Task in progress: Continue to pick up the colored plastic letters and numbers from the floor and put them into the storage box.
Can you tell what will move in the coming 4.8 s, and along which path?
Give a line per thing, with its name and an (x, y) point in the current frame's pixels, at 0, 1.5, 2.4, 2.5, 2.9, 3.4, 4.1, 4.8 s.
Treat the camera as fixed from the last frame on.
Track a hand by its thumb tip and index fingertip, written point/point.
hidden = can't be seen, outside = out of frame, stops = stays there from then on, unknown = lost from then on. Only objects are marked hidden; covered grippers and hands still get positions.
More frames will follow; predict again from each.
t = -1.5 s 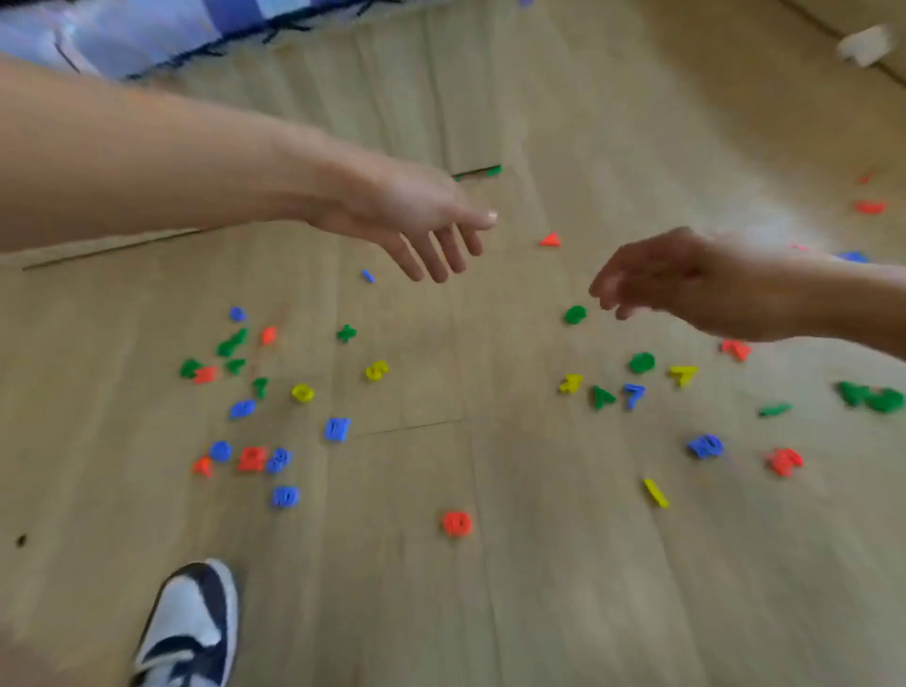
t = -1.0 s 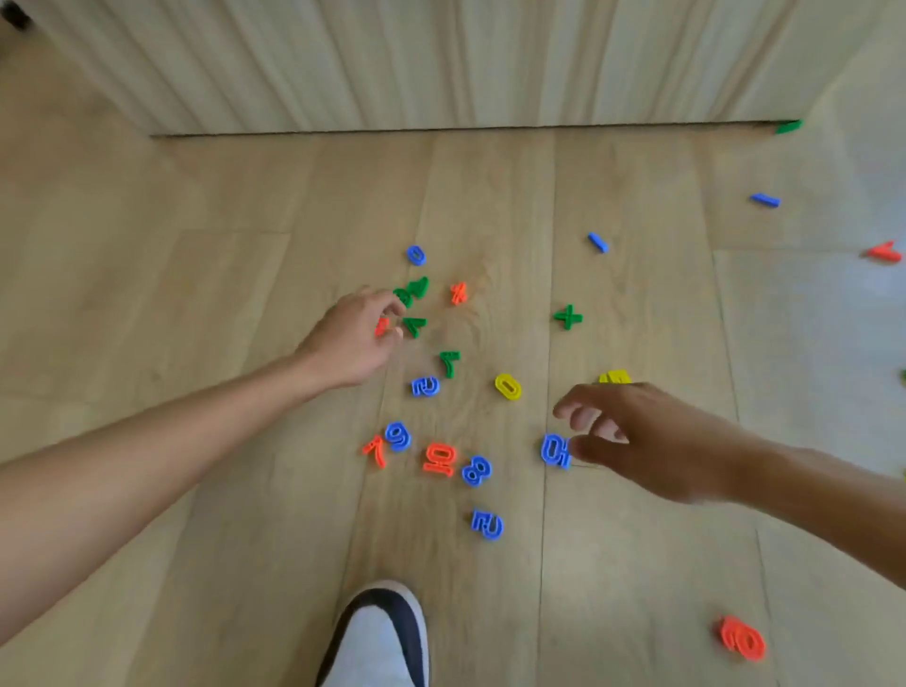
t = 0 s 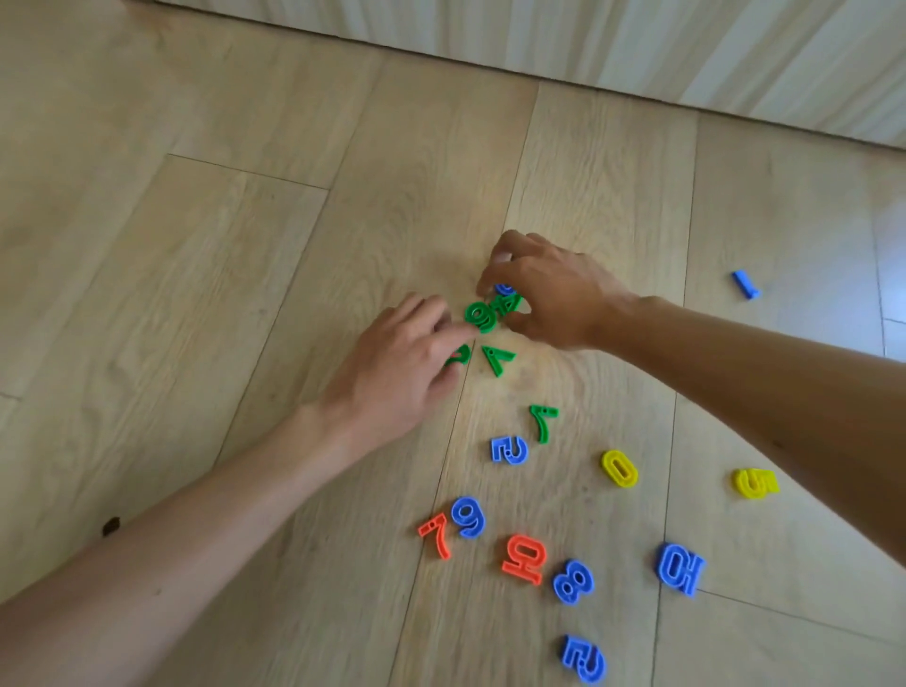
handful of plastic letters and numbers: hidden (448, 326) (486, 376) (479, 382) (438, 411) (503, 417) (418, 529) (444, 542)
green plastic number: (459, 354) (453, 327) hidden hidden hidden hidden hidden hidden
small blue plastic letter: (505, 290) (512, 345) (485, 355) (481, 356) (450, 394) (538, 408) (429, 512) hidden
green plastic 9 and 4: (488, 313) (512, 359) (485, 376) (479, 387) (434, 425) hidden hidden hidden
green plastic V: (495, 360) (495, 360) (495, 360) (495, 360) (535, 343) (506, 421) hidden hidden
small red plastic letter: (563, 324) (563, 324) (563, 324) (561, 327) (554, 340) (530, 403) (414, 530) hidden
blue plastic 2: (508, 450) (508, 450) (508, 450) (508, 450) (508, 450) (508, 450) (508, 450) (432, 546)
left hand: (458, 358)/(468, 328) (443, 326)/(443, 319) (481, 315)/(536, 329) (490, 317)/(526, 337) (441, 345)/(460, 389) (487, 349)/(550, 377) (429, 466)/(438, 507) (423, 445)/(486, 467)
right hand: (503, 312)/(477, 284) (506, 360)/(501, 347) (471, 380)/(453, 341) (507, 343)/(496, 302) (532, 347)/(533, 320) (511, 435)/(490, 402) (501, 462)/(504, 418) (449, 557)/(401, 530)

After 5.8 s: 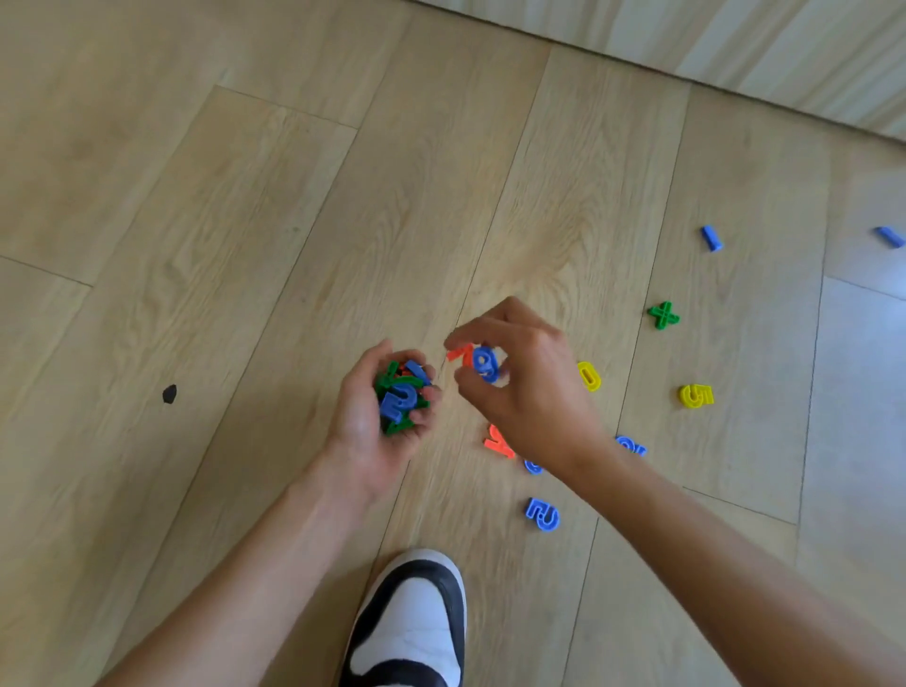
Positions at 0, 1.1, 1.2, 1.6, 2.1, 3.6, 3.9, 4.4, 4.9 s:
red plastic 10: (498, 442) (498, 442) (498, 442) (498, 442) (498, 442) (498, 442) (509, 446) (536, 454) hidden
blue plastic 8: (532, 466) (532, 466) (532, 466) (532, 466) (532, 466) (532, 466) (532, 466) (552, 459) (577, 449)
blue plastic 10: (630, 446) (630, 446) (630, 446) (630, 446) (630, 446) (630, 446) (630, 446) (616, 450) (616, 482)
red plastic 9: hidden hidden hidden hidden hidden (681, 515) (631, 462) (631, 458) (602, 479)
right hand: (464, 367)/(447, 345) outside outside outside outside (668, 516)/(656, 483) (625, 459)/(625, 433) (629, 458)/(629, 449) (590, 492)/(596, 472)

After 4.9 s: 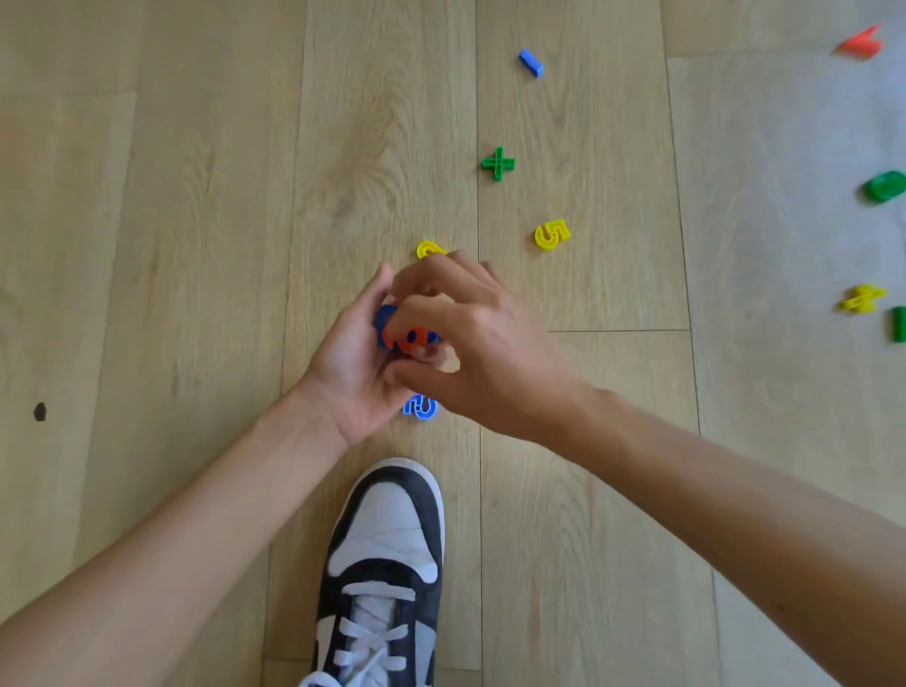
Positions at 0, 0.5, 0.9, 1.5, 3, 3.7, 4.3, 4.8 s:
blue plastic 5: (419, 408) (415, 409) (413, 401) (562, 226) (518, 94) (515, 89) (609, 31) (686, 29)
red plastic 9: (412, 340) hidden hidden hidden hidden (522, 113) (604, 62) (669, 66)
yellow plastic 0: (430, 251) (430, 251) (438, 262) (512, 143) hidden hidden hidden hidden
yellow plastic 5: (552, 234) (552, 234) (552, 234) (552, 234) (500, 54) (533, 55) hidden hidden
green plastic plus sign: (497, 164) (497, 164) (497, 164) (497, 164) hidden (553, 57) outside outside
blue plastic bar: (531, 62) (531, 62) (531, 62) (531, 62) (531, 62) outside (634, 3) (719, 8)
left hand: (400, 268)/(448, 286) (432, 244)/(422, 255) (454, 273)/(431, 249) (530, 141)/(497, 125) (513, 54)/(559, 49) (522, 37)/(557, 45) outside outside
right hand: (400, 356)/(404, 335) (455, 408)/(429, 399) (424, 420)/(411, 415) (545, 233)/(551, 218) (496, 92)/(498, 89) (569, 11)/outside outside outside

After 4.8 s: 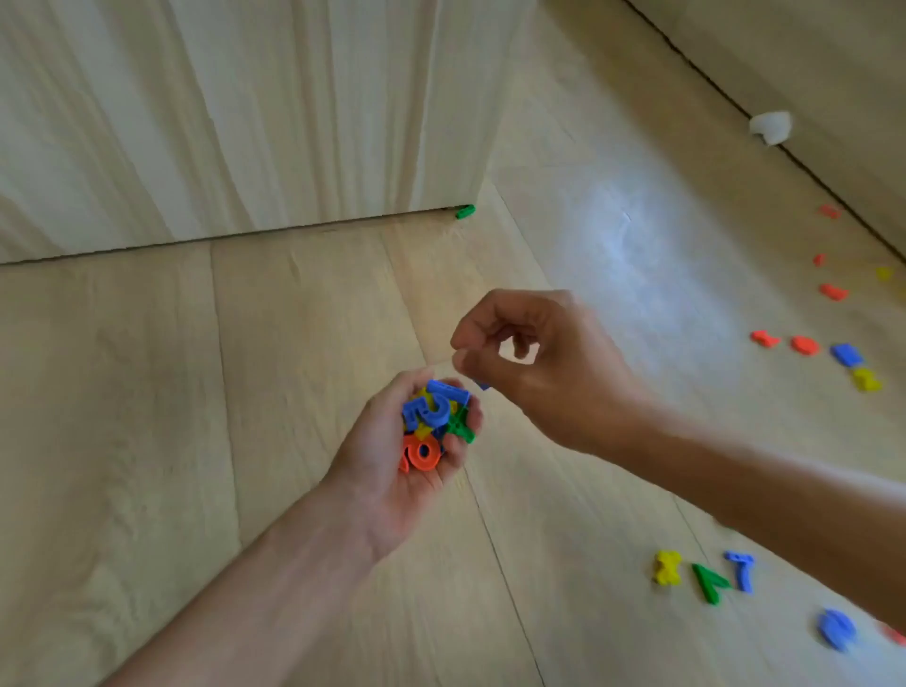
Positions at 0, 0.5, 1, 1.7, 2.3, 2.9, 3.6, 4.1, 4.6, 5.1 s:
blue plastic 5: (426, 411) outside hidden hidden hidden hidden hidden hidden hidden hidden
red plastic 9: (420, 453) outside outside hidden hidden hidden hidden hidden hidden hidden
green plastic plus sign: (457, 424) outside hidden hidden hidden hidden hidden hidden hidden hidden
blue plastic bar: (449, 391) outside outside hidden hidden hidden hidden hidden hidden hidden
blue plastic bar: (483, 384) outside outside hidden hidden hidden hidden hidden hidden hidden
small green plastic piece: (464, 211) (464, 211) (464, 211) (464, 211) (464, 211) hidden hidden hidden (664, 500) hidden
red plastic Y: (569, 327) (569, 327) (569, 327) (569, 327) (569, 327) (569, 340) (711, 561) (694, 567) (678, 571) (725, 516)
green plastic 6: (635, 447) (635, 447) (635, 447) (635, 447) (635, 447) (635, 447) (635, 447) (685, 463) (690, 481) (744, 507)
yellow plastic letter: (667, 568) (667, 568) (667, 568) (667, 568) (667, 568) (667, 568) (667, 568) (667, 549) (691, 533) (718, 488)
left hand: (441, 370)/(464, 384) outside outside outside (480, 243)/(479, 226) (462, 227)/(479, 230) (669, 448)/(627, 422) (684, 453)/(677, 467) (699, 430)/(710, 495) (749, 461)/(776, 503)
right hand: (459, 354)/(460, 356) outside outside outside (651, 354)/(632, 335) (581, 335)/(566, 333) (731, 574)/(698, 544) (697, 586)/(697, 589) (698, 572)/(684, 561) (828, 507)/(819, 472)

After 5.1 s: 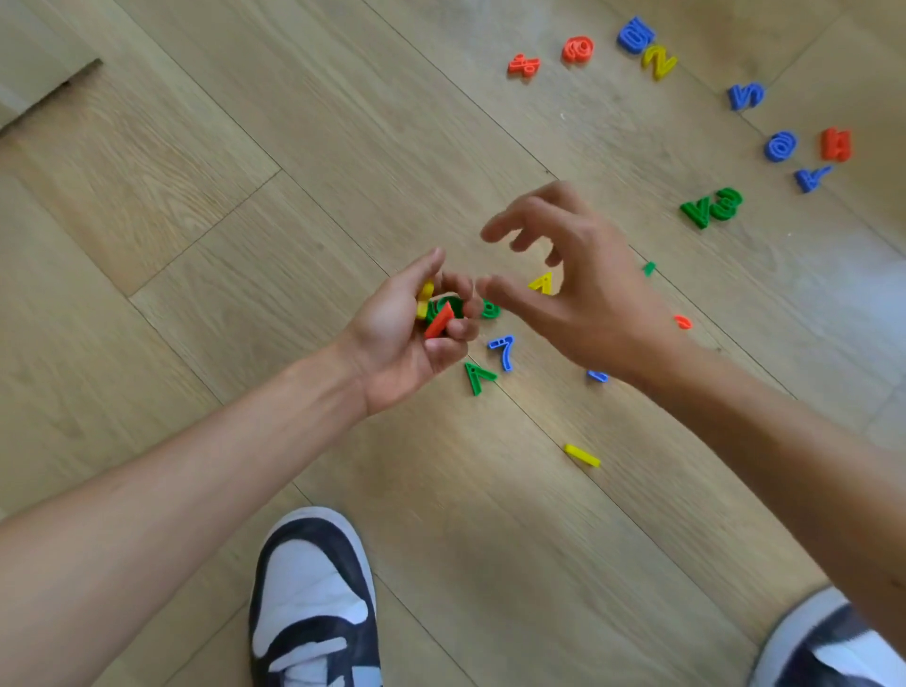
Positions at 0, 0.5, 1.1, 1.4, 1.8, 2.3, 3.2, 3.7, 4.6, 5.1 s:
red plastic Y: (439, 322) (416, 372) (421, 377) (423, 380) (426, 381) (420, 378) hidden hidden hidden hidden
green plastic 6: (443, 307) (430, 353) (430, 356) (432, 358) (434, 360) (427, 357) hidden hidden hidden hidden
yellow plastic letter: (425, 297) (419, 347) (421, 349) (423, 351) (425, 352) (419, 348) hidden hidden hidden hidden
green plastic 8: (490, 309) (493, 326) (511, 319) (512, 314) (523, 331) (496, 340) (439, 335) (384, 334) (432, 353) (459, 364)
blue plastic 7: (501, 351) (501, 351) (512, 333) (503, 343) (503, 347) (486, 352) (409, 348) (373, 373) (450, 413) (447, 423)
green plastic V: (478, 377) (478, 377) (478, 377) (478, 377) (478, 377) (478, 377) hidden hidden (460, 359) (455, 381)
left hand: (446, 255)/(461, 292) (444, 316)/(444, 340) (441, 317)/(445, 342) (443, 316)/(448, 343) (446, 315)/(450, 344) (436, 311)/(446, 341) (445, 300)/(476, 308) (391, 285)/(411, 317) (479, 328)/(487, 340) (474, 332)/(479, 367)
right hand: (475, 283)/(481, 242) (499, 355)/(477, 312) (504, 347)/(502, 334) (501, 334)/(488, 276) (521, 335)/(513, 325) (495, 352)/(470, 323) (421, 351)/(413, 328) (474, 406)/(469, 390) (453, 380)/(450, 352) (603, 458)/(582, 453)

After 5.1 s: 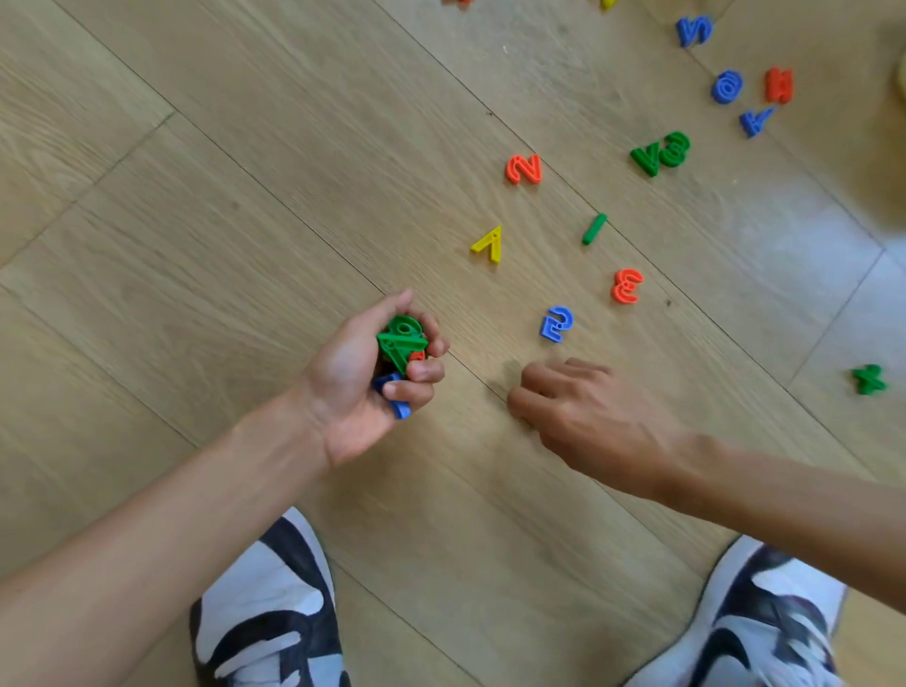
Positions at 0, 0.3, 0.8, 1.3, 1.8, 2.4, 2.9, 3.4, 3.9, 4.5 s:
green plastic 8: (405, 331) (408, 331) (411, 333) (420, 325) (404, 335) (719, 92) outside hidden hidden hidden
blue plastic 7: (395, 397) (394, 393) (402, 396) (414, 384) (397, 395) (645, 157) hidden hidden hidden hidden
green plastic V: (401, 350) (404, 347) (408, 350) (425, 341) (405, 350) (732, 101) hidden hidden hidden hidden
yellow plastic bar: hidden (572, 328) (580, 326) (507, 295) (461, 294) outside outside hidden hidden hidden
blue plastic 5: (556, 324) (556, 324) (553, 317) (454, 289) (451, 292) outside hidden hidden hidden hidden
green plastic cross: (868, 378) (868, 378) (868, 378) (868, 378) (868, 378) (868, 378) (868, 378) (868, 378) (868, 378) (768, 206)
left hand: (419, 296)/(425, 334) (421, 298)/(429, 334) (426, 297)/(436, 336) (432, 291)/(452, 324) (413, 298)/(434, 334) (780, 70)/(743, 124) outside outside (895, 271)/(848, 276) (615, 286)/(605, 305)
right hand: (560, 418)/(539, 415) (577, 334)/(559, 320) (561, 340)/(559, 325) (499, 310)/(491, 283) (458, 295)/(446, 282) outside outside outside (865, 389)/(875, 361) (769, 217)/(770, 189)

